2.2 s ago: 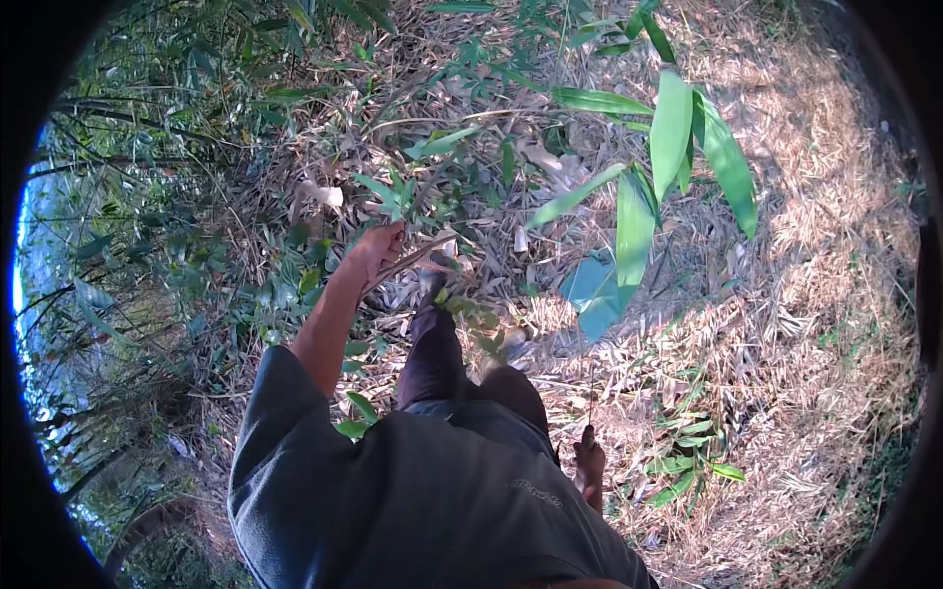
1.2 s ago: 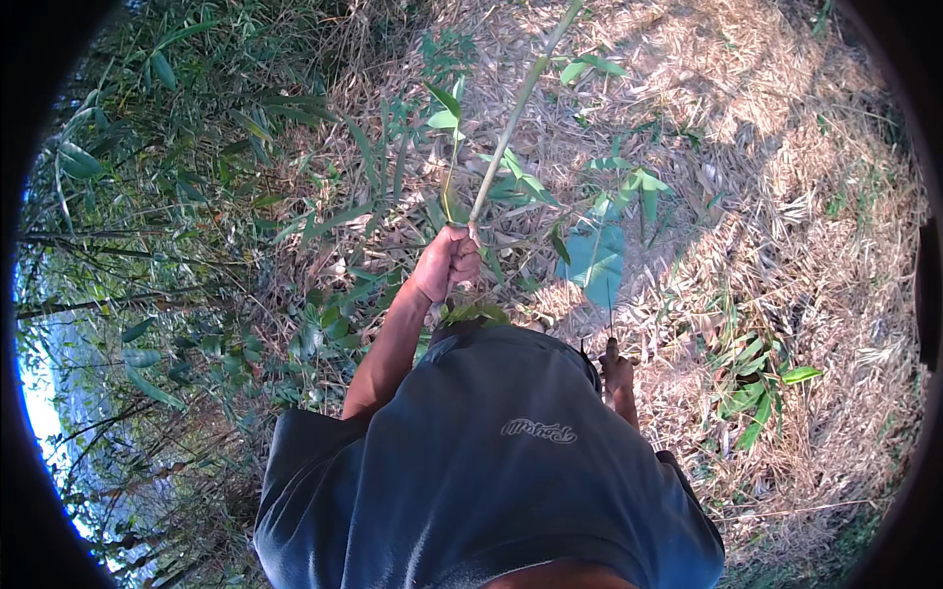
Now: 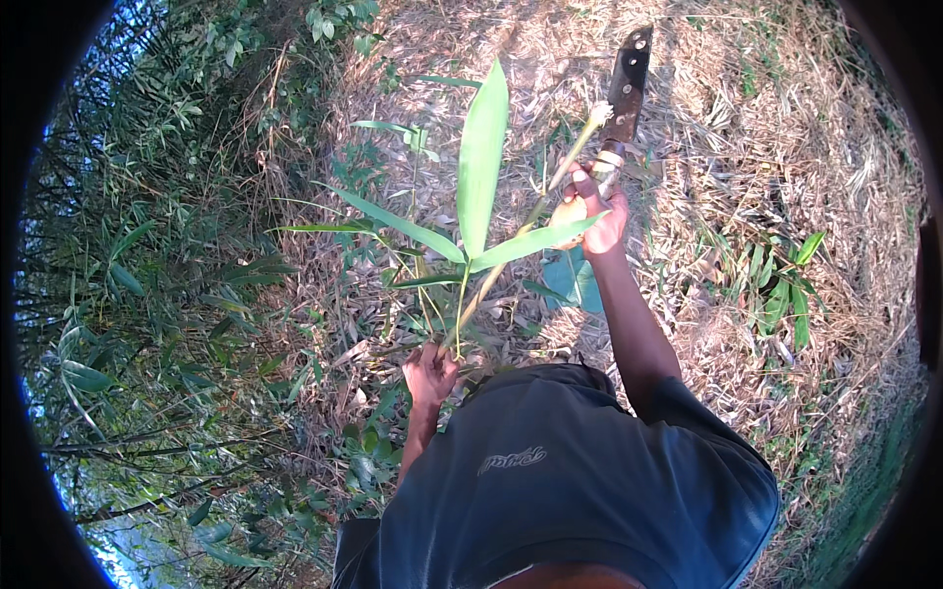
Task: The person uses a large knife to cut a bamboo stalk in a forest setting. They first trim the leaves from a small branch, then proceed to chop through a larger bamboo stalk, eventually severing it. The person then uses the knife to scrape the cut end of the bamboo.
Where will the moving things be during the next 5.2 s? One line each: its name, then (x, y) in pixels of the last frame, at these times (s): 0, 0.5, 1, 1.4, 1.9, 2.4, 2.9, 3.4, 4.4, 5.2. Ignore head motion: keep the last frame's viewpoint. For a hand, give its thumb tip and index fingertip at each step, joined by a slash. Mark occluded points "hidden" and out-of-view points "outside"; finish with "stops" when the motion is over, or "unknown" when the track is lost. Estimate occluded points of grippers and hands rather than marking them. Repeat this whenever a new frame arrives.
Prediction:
large knife with wooden handle: (620, 125) (634, 130) (631, 124) (610, 142) (601, 147) (599, 172) (579, 179) (557, 194) (543, 208) (699, 197)
thin leafy bamboo branch: (516, 243) (528, 247) (522, 244) (529, 237) (521, 246) (434, 255) (383, 238) (388, 246) (413, 282) (635, 298)
left hand: (448, 353)/(441, 357) (442, 350)/(431, 340) (419, 333)/(415, 329) (523, 245)/(506, 224) (514, 254)/(518, 270) (426, 231)/(448, 226) (331, 229)/(335, 218) (343, 247)/(343, 240) (356, 285)/(364, 274) (564, 333)/(561, 338)
right hand: (578, 175)/(584, 165) (595, 176)/(586, 168) (579, 186)/(581, 174) (563, 207)/(563, 197) (565, 208)/(564, 198) (573, 222)/(575, 204) (555, 240)/(557, 218) (526, 262)/(537, 237) (533, 288)/(537, 268) (689, 263)/(691, 244)

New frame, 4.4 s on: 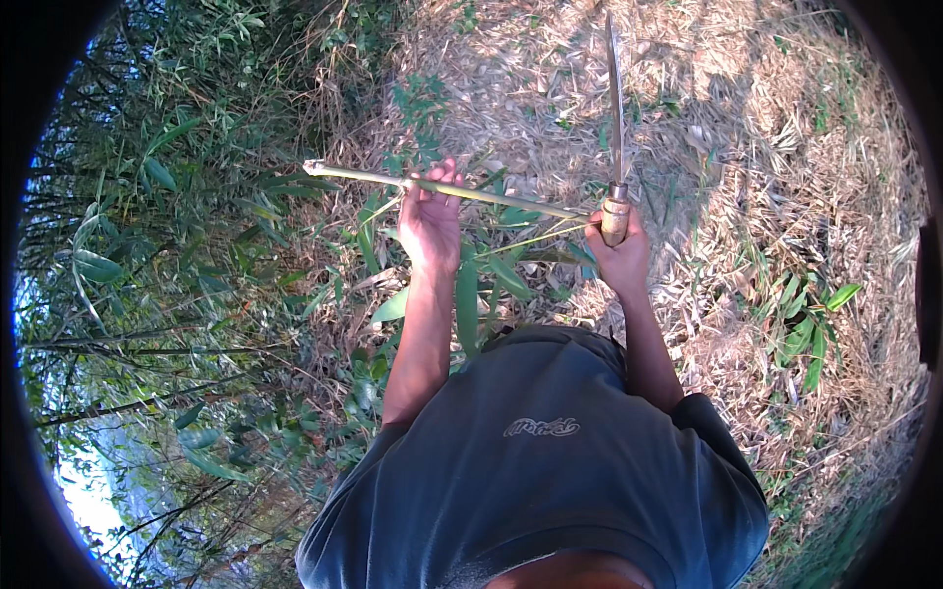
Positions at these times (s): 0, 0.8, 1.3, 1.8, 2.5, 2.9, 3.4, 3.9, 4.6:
large knife with wooden handle: (617, 155) (761, 194) (780, 147) (767, 34) (716, 9) outside outside outside outside
thin leafy bamboo branch: (471, 194) (682, 273) (695, 198) (690, 75) outside outside outside outside outside
left hand: (411, 185)/(422, 177) (606, 288)/(600, 293) (650, 228)/(636, 199) (651, 106)/(642, 104) (553, 6)/(548, 19) outside outside outside outside
right hand: (590, 230)/(599, 211) (740, 254)/(745, 236) (754, 189)/(758, 174) (751, 54)/(754, 51) (698, 13)/(704, 15) outside outside outside outside

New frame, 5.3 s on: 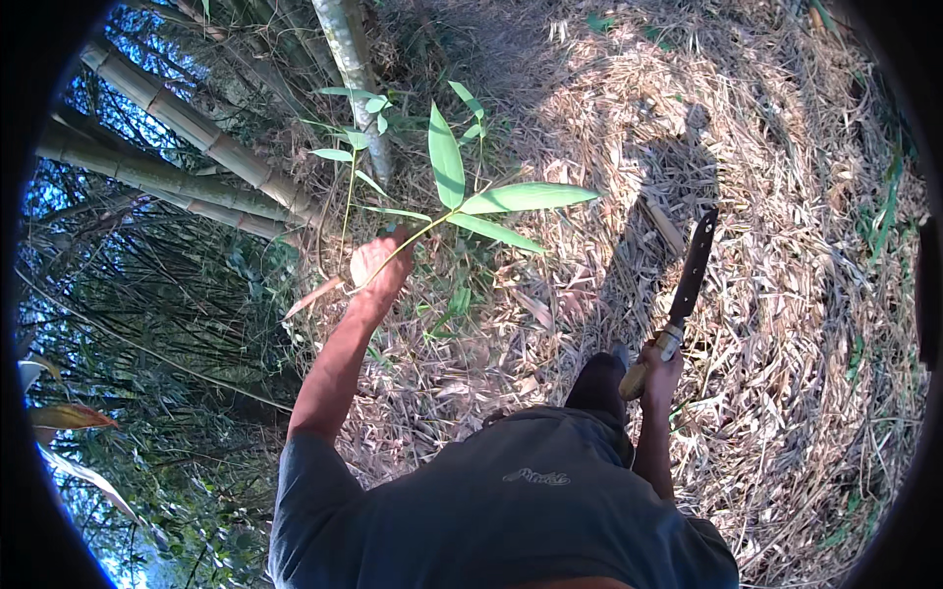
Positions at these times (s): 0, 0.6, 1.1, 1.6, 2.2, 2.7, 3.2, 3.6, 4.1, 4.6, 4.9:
large knife with wooden handle: (684, 297) (650, 114) (597, 90) (476, 53) (394, 46) (385, 50) outside (380, 56) (401, 43) (411, 62) (383, 62)
thin leafy bamboo branch: (380, 256) (386, 62) (384, 42) (349, 44) (356, 42) (354, 33) (351, 46) (349, 42) (374, 33) (359, 36) (349, 28)
left hand: (413, 240)/(398, 243) (420, 49)/(401, 56) (402, 36)/(388, 39) (351, 41)/(346, 46) (362, 42)/(354, 46) (360, 34)/(358, 40) (356, 45)/(353, 50) (356, 43)/(350, 46) (380, 31)/(374, 37) (367, 39)/(365, 40) (357, 30)/(351, 30)
right hand: (648, 347)/(654, 341) (649, 164)/(648, 154) (595, 125)/(593, 115) (499, 66)/(491, 63) (422, 56)/(421, 57) (410, 60)/(407, 61) outside (405, 69)/(406, 71) (426, 58)/(427, 60) (433, 68)/(434, 70) (409, 69)/(407, 71)

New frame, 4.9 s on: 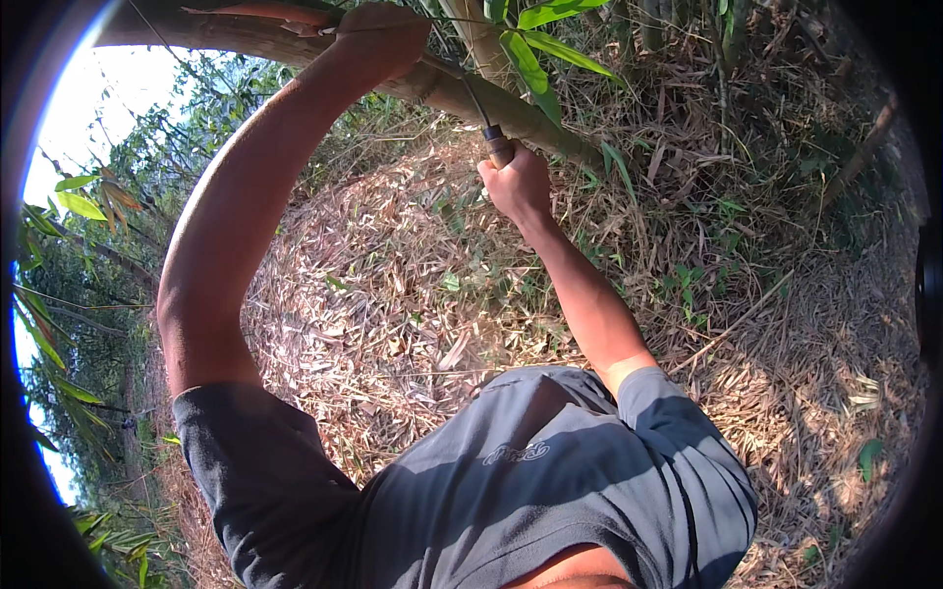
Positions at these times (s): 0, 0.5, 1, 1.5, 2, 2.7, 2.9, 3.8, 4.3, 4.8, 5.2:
large knife with wooden handle: (482, 112) (480, 104) (496, 114) (555, 116) (602, 95) (558, 63) (605, 68) (680, 72) (541, 95) (513, 90) (511, 84)
thin leafy bamboo branch: (390, 40) (406, 48) (402, 63) (403, 40) (404, 19) (455, 145) (466, 168) (530, 139) (434, 75) (436, 89) (422, 76)
left hand: (413, 47)/(402, 41) (421, 52)/(415, 51) (407, 59)/(409, 55) outside (391, 6)/(404, 3) (408, 151)/(432, 145) (436, 173)/(464, 166) (497, 164)/(474, 172) (412, 81)/(402, 87) (409, 108)/(412, 110) (394, 89)/(412, 92)
right hand: (487, 164)/(499, 160) (490, 140)/(508, 129) (497, 141)/(513, 127) (540, 178)/(548, 181) (578, 175)/(584, 177) (533, 124)/(557, 118) (555, 127)/(565, 123) (639, 127)/(646, 130) (549, 162)/(560, 162) (517, 162)/(528, 162) (517, 161)/(525, 156)

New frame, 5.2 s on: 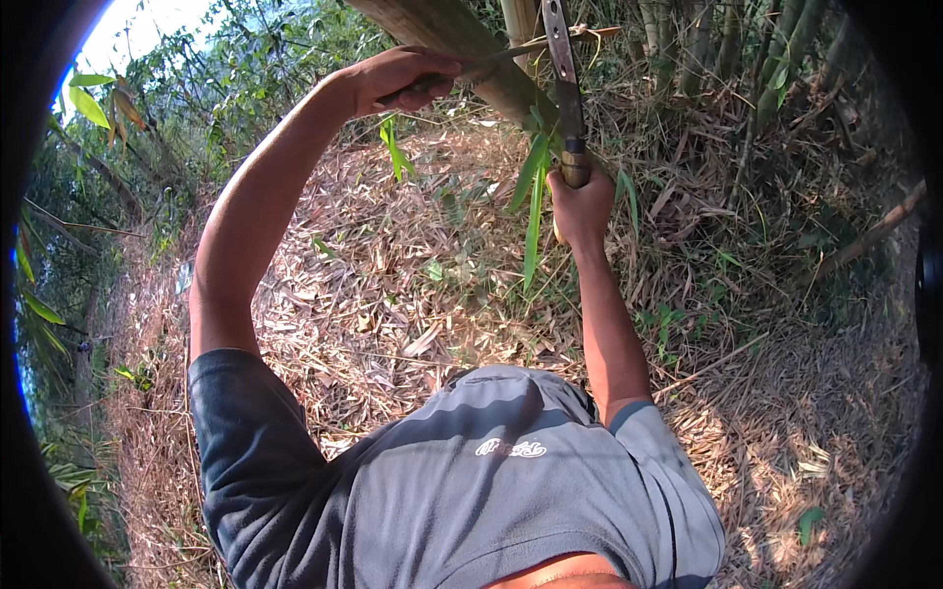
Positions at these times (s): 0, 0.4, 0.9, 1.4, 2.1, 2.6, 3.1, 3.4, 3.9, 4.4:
large knife with wooden handle: (567, 96) (569, 98) (547, 94) (529, 71) (525, 74) (564, 78) (607, 85) (626, 135) (612, 141) (555, 90)
thin leafy bamboo branch: (486, 62) (485, 59) (485, 57) (475, 41) (478, 42) (485, 42) (471, 48) (473, 126) (486, 132) (456, 38)
left hand: (455, 66)/(470, 74) (443, 65)/(449, 61) (450, 57)/(449, 60) (466, 48)/(440, 47) (473, 51)/(446, 46) (461, 47)/(453, 49) (454, 57)/(443, 50) (462, 140)/(446, 137) (473, 151)/(465, 154) (441, 41)/(440, 42)
right hand: (552, 171)/(560, 168) (556, 175)/(567, 171) (535, 161)/(544, 168) (515, 138)/(528, 140) (511, 141)/(522, 143) unknown

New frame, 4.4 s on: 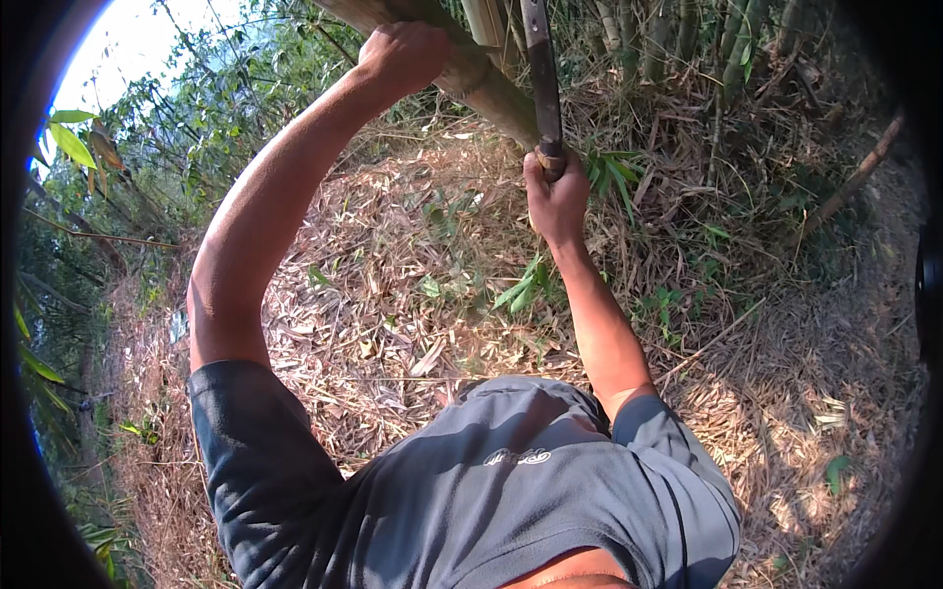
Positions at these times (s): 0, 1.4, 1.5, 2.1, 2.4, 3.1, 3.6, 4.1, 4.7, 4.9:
large knife with wooden handle: (545, 91) (728, 72) (772, 93) (561, 90) (542, 93) (669, 73) (607, 63) (601, 63) (563, 64) (538, 72)
thin leafy bamboo branch: (445, 50) (461, 59) (460, 60) (451, 59) (450, 74) (463, 65) (464, 63) (464, 62) (465, 64) (461, 69)
left hand: (431, 54)/(430, 55) (438, 66)/(433, 69) (437, 68)/(431, 73) (432, 61)/(447, 49) (430, 78)/(437, 64) (444, 65)/(439, 66) (442, 66)/(438, 65) (462, 65)/(437, 63) (466, 66)/(437, 67) (436, 68)/(434, 60)
right hand: (531, 157)/(543, 164) (631, 57)/(640, 59) (684, 47)/(694, 50) (520, 149)/(524, 151) (524, 167)/(530, 168) (580, 72)/(582, 74) (542, 95)/(548, 98) (541, 94)/(546, 96) (525, 104)/(530, 108) (514, 121)/(521, 121)

